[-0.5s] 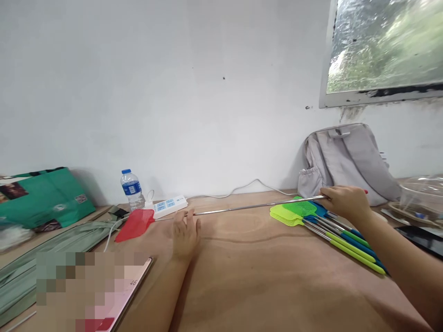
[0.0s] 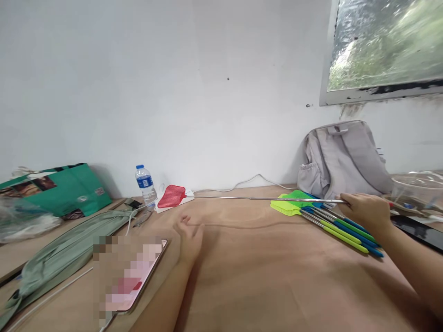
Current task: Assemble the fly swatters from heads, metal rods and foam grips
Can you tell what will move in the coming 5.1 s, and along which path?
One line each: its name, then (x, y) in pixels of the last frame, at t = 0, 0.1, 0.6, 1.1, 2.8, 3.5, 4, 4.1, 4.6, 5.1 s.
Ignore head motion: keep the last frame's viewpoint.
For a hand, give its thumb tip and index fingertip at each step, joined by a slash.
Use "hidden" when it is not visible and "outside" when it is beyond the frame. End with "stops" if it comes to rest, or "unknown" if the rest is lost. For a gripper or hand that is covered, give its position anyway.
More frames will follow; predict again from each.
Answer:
red fly swatter with telescopic metal rod: (264, 199) (264, 207) (263, 218) (272, 219) (252, 237) (309, 205) (316, 214) (319, 219) stops
left hand: (198, 223)/(187, 217) (188, 221)/(177, 217) (155, 222)/(150, 217) (158, 229)/(153, 225) (223, 228)/(214, 216) (217, 230)/(215, 227) (225, 238)/(227, 235) (236, 249)/(238, 246) (245, 248)/(246, 248) (246, 245)/(245, 251)
right hand: (339, 202)/(345, 205) (340, 207)/(346, 210) (348, 213)/(354, 216) (365, 215)/(373, 220) (270, 257)/(268, 254) (324, 214)/(321, 206) (316, 217)/(315, 218) (299, 225)/(297, 224) (256, 247)/(258, 249) (273, 256)/(280, 265)

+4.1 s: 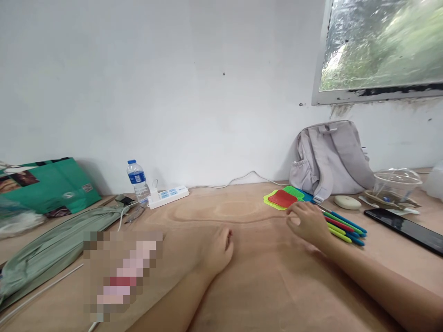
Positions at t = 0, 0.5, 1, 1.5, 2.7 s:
left hand: (230, 241)/(233, 239) (239, 240)/(240, 241) stops
right hand: (290, 217)/(288, 217) (249, 239)/(251, 241) (265, 247)/(272, 255) stops

